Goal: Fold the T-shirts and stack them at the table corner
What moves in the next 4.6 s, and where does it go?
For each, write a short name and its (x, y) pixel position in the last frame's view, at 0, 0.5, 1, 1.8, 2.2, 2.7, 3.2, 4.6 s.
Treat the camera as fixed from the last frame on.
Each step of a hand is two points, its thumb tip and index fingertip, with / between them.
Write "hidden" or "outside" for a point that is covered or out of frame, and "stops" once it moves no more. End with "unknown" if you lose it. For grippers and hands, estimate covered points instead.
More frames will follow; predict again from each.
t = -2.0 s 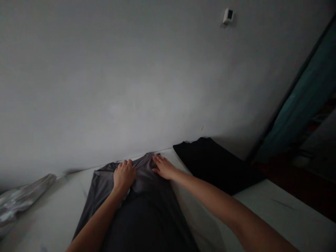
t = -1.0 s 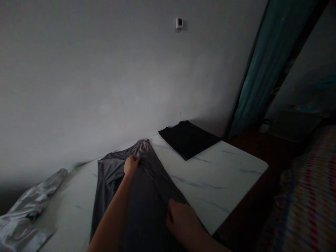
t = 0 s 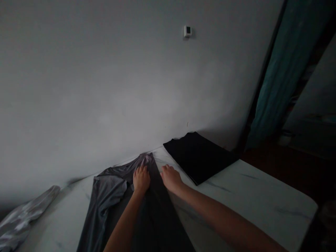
gray T-shirt: (134, 213) (130, 193) (128, 188) (128, 190) (128, 191) (128, 195) (136, 226) outside
left hand: (147, 172)/(148, 167) (143, 176)/(144, 169) (145, 179)/(145, 169) (144, 177)/(145, 169) (143, 177)/(144, 168) (144, 176)/(144, 168) (143, 174)/(144, 170) outside
right hand: (162, 175)/(161, 172) (149, 158)/(146, 154) (153, 153)/(150, 155) (148, 159)/(148, 158) (147, 156)/(147, 156) (148, 158)/(147, 156) (150, 183)/(149, 173) (170, 203)/(172, 202)

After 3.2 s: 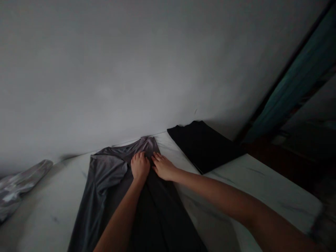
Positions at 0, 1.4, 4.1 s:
gray T-shirt: (135, 206) (135, 236) (136, 237)
left hand: (145, 158)/(145, 153) outside unknown
right hand: (152, 167)/(150, 157) (174, 190)/(175, 187) (179, 187)/(177, 185)

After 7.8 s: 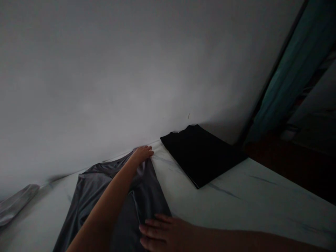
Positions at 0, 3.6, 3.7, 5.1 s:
gray T-shirt: (121, 213) outside stops
right hand: outside/(141, 242) outside outside outside

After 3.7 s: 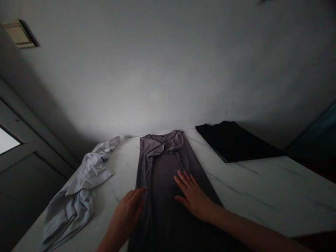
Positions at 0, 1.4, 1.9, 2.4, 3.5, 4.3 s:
gray T-shirt: (167, 189) (167, 189) (165, 181) (164, 173) (164, 159) (164, 158)
right hand: (173, 198)/(173, 179) outside unknown

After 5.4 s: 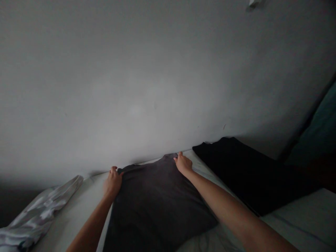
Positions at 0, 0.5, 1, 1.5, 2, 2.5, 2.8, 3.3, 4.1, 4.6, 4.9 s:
gray T-shirt: (155, 203) (154, 205) (155, 211) (155, 206) stops
left hand: (122, 172)/(118, 169) (107, 236)/(102, 229) outside (141, 211)/(143, 194) outside/(173, 233) outside outside/(190, 248) outside/(225, 224) outside/(229, 235) (195, 189)/(198, 188) (197, 189)/(197, 188)
right hand: (176, 158)/(180, 156) (200, 201)/(203, 199) (208, 208)/(204, 204) (171, 186)/(169, 175) (173, 231)/(164, 200) (195, 217)/(182, 200) (182, 192)/(174, 182) (176, 158)/(180, 159) (176, 156)/(179, 159) (210, 211)/(212, 210) (212, 214)/(216, 213)

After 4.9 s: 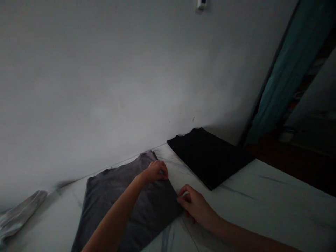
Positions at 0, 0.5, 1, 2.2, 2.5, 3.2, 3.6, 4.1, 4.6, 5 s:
gray T-shirt: (128, 203) (127, 203) (127, 200) (135, 203) (135, 203) (135, 197) (132, 186) (195, 121) (250, 145) (207, 155)
left hand: (166, 179)/(167, 179) (168, 178)/(169, 175) (154, 160)/(157, 160) (113, 176)/(114, 169) (96, 188)/(92, 180) (96, 177)/(88, 180) (83, 156)/(83, 156) (153, 75)/(138, 85) (241, 91)/(214, 99) (179, 133)/(174, 135)
right hand: (176, 199)/(179, 197) (180, 205)/(179, 201) (156, 206)/(154, 184) (140, 166)/(144, 158) (145, 163)/(148, 155) (148, 155)/(150, 153) (156, 135)/(157, 135) (244, 74)/(236, 80) (266, 82)/(258, 84) (207, 121)/(206, 121)

